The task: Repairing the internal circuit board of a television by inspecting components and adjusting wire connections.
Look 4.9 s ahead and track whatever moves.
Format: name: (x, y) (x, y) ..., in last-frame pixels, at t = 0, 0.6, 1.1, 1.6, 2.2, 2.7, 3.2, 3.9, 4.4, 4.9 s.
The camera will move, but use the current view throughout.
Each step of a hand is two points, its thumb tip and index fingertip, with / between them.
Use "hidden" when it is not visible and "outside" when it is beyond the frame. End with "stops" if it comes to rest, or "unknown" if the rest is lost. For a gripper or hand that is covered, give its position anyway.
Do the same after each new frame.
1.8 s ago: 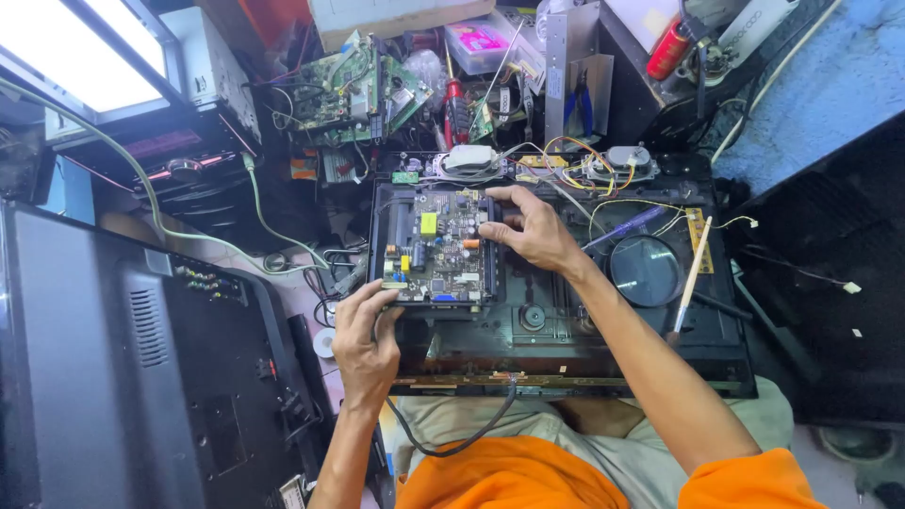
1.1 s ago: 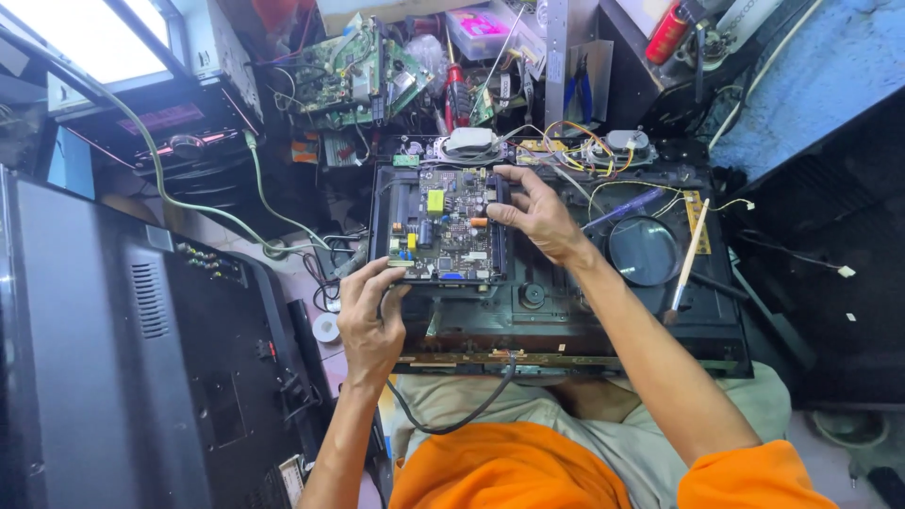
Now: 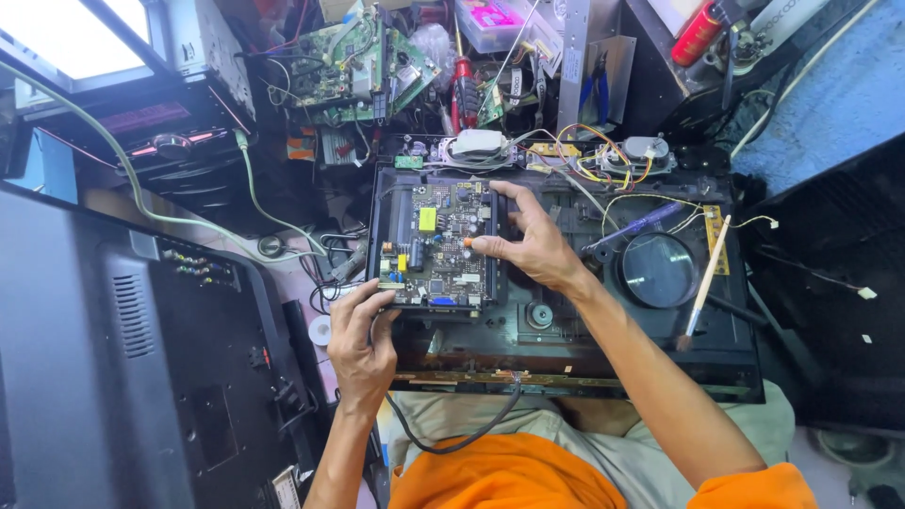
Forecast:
dark TV main circuit board: (438, 243) (453, 239) (463, 237) (467, 236) (520, 205) (539, 190) (508, 202) (469, 194) (520, 170) (468, 183)
black L-shaped plastic bracket: (489, 288) (506, 287) (517, 287) (521, 287) (570, 259) (588, 243) (556, 254) (576, 230) (582, 221) (604, 243)
left hand: (394, 306)/(394, 291) (404, 304)/(407, 285) (420, 305)/(422, 290) (415, 312)/(426, 291) (470, 263)/(449, 219) (470, 265)/(470, 253) (451, 235)/(427, 210) (414, 213)/(420, 207) (474, 202)/(474, 194) (419, 210)/(420, 203)
right hand: (473, 239)/(491, 178) (484, 225)/(508, 182) (497, 213)/(516, 175) (505, 220)/(520, 176) (563, 183)/(586, 153) (586, 162)/(611, 133) (551, 183)/(572, 155) (563, 199)/(570, 162) (547, 226)/(582, 185) (598, 239)/(614, 249)

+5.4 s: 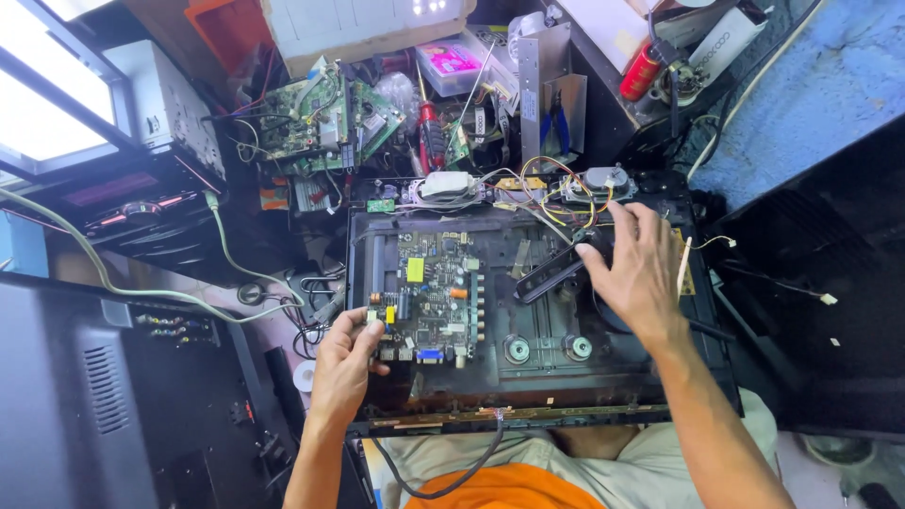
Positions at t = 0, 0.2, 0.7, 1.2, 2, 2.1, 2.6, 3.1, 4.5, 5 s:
dark TV main circuit board: (430, 298) (431, 305) (437, 317) (437, 317) (427, 307) (424, 308) (424, 309) (425, 312) stops
left hand: (377, 326)/(380, 311) (378, 330)/(381, 316) (392, 349)/(376, 330) (410, 383)/(393, 327) (412, 374)/(393, 311) (409, 374)/(392, 311) (410, 372)/(391, 312) (413, 375)/(393, 314) (412, 387)/(397, 320) (410, 385)/(398, 320)
right hand: (584, 248)/(614, 204) (521, 277)/(517, 248) (480, 284)/(479, 247) (478, 267)/(473, 252) (470, 265)/(461, 240) (474, 261)/(461, 236) (478, 368)/(475, 344) (475, 365)/(477, 340) (482, 376)/(475, 366) (478, 373)/(474, 364)

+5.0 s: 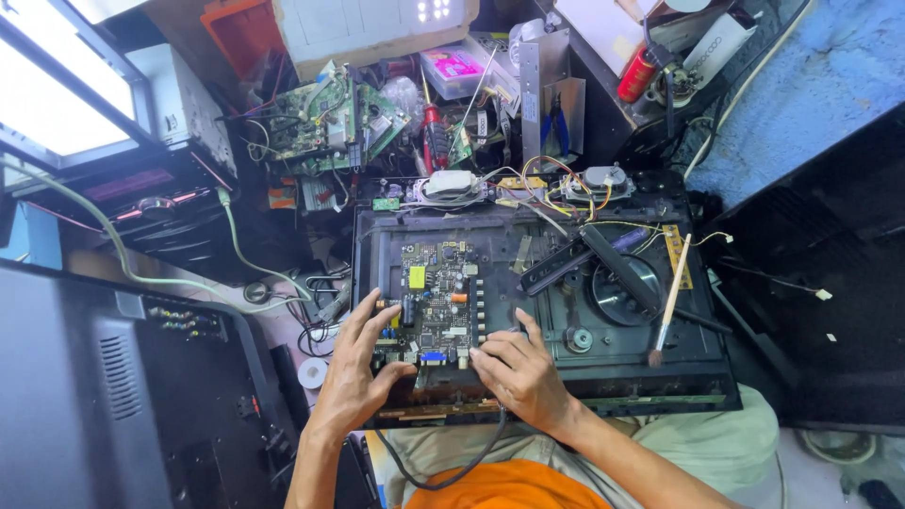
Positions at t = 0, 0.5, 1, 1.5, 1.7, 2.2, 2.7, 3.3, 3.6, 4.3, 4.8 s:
left hand: (411, 374)/(400, 309) (419, 370)/(395, 313) (418, 372)/(396, 316) (421, 372)/(396, 317) (419, 374)/(396, 318) (417, 373)/(393, 317) (416, 377)/(395, 319) (419, 382)/(395, 319) (424, 389)/(398, 301) stops
right hand: (477, 362)/(474, 353) (484, 336)/(479, 323) (471, 249)/(459, 244) (474, 252)/(454, 248) (478, 249)/(463, 248) (472, 254)/(456, 248) (476, 248)/(458, 245) (481, 259)/(469, 248) (480, 260)/(472, 252) (483, 264)/(457, 241) (477, 248)/(469, 245)

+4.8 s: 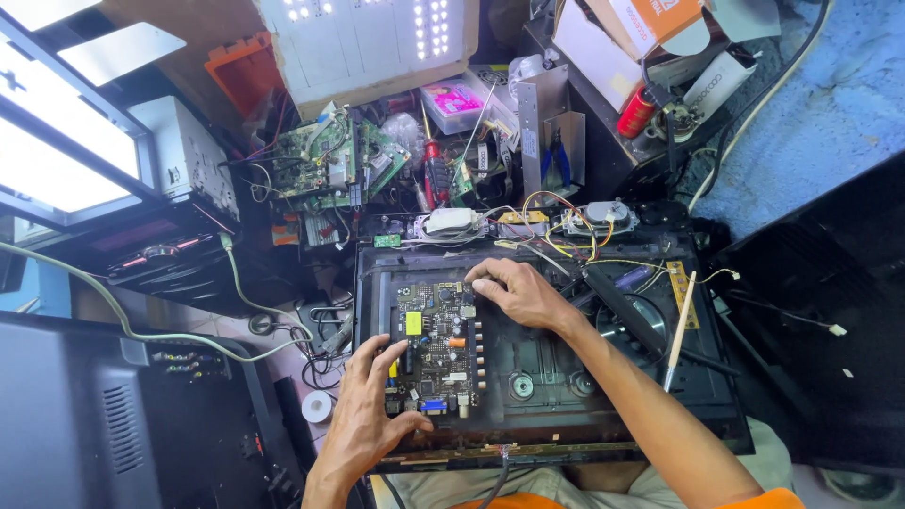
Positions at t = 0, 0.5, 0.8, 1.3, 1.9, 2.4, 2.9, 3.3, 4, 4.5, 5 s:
left hand: (431, 431)/(405, 346) (431, 432)/(408, 345) (430, 430)/(408, 343) (439, 429)/(407, 342) (396, 308)/(392, 291) (413, 289)/(418, 282) (410, 288)/(416, 283) (407, 287)/(417, 278) (429, 421)/(387, 356) (434, 421)/(401, 344) (433, 418)/(403, 349)
right hand: (479, 286)/(471, 282) (489, 287)/(469, 278) (489, 290)/(468, 276) (478, 289)/(472, 285) (465, 310)/(466, 285) (465, 307)/(465, 283) (464, 305)/(465, 283) (465, 303)/(466, 281) (464, 301)/(465, 274) (481, 415)/(476, 385) (479, 403)/(481, 391)

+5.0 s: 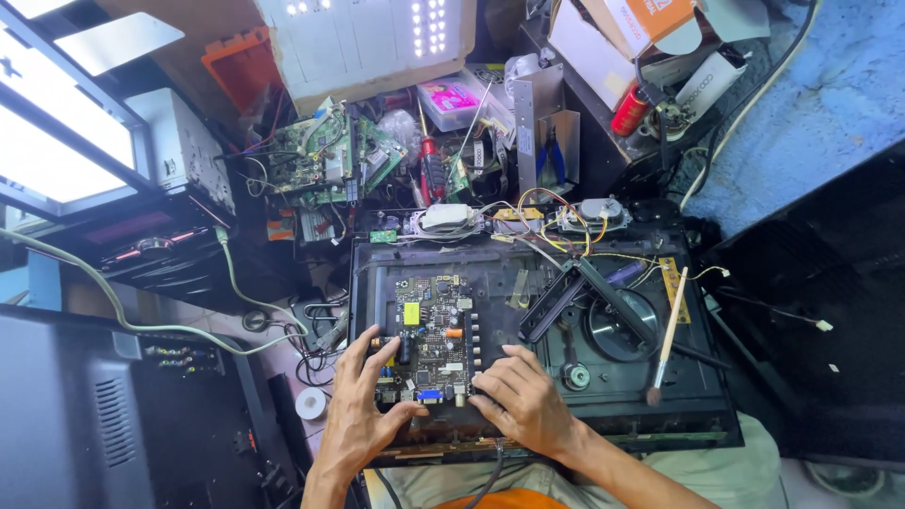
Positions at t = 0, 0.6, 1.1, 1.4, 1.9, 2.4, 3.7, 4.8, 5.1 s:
dark TV main circuit board: (427, 339) (427, 336) (407, 323) (397, 325) (412, 333) (422, 336) (428, 339) stops
left hand: (429, 412)/(400, 344) (426, 411)/(397, 341) (413, 396)/(375, 334) (402, 396)/(364, 337) (417, 407)/(382, 344) (425, 408)/(391, 345) (428, 411)/(397, 349) (430, 414)/(393, 337) (428, 416)/(394, 350)
right hand: (474, 397)/(476, 385) (477, 397)/(477, 381) (475, 398)/(485, 365) (477, 396)/(479, 380) (477, 395)/(479, 388) (479, 397)/(468, 385) (475, 399)/(472, 393) stops

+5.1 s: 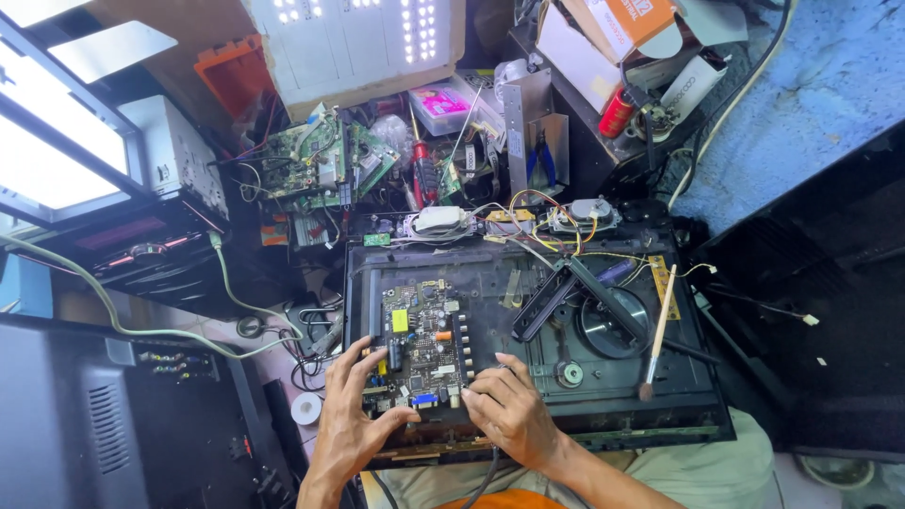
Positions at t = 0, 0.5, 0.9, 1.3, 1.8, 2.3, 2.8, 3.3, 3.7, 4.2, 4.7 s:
left hand: (421, 418)/(386, 353) (420, 414)/(389, 351) (421, 415)/(394, 348) (421, 417)/(393, 350) (423, 418)/(393, 351) (421, 418)/(391, 352) (421, 419)/(393, 351) (424, 417)/(384, 344) (398, 388)/(362, 349) (392, 375)/(363, 342) (373, 359)/(367, 345)

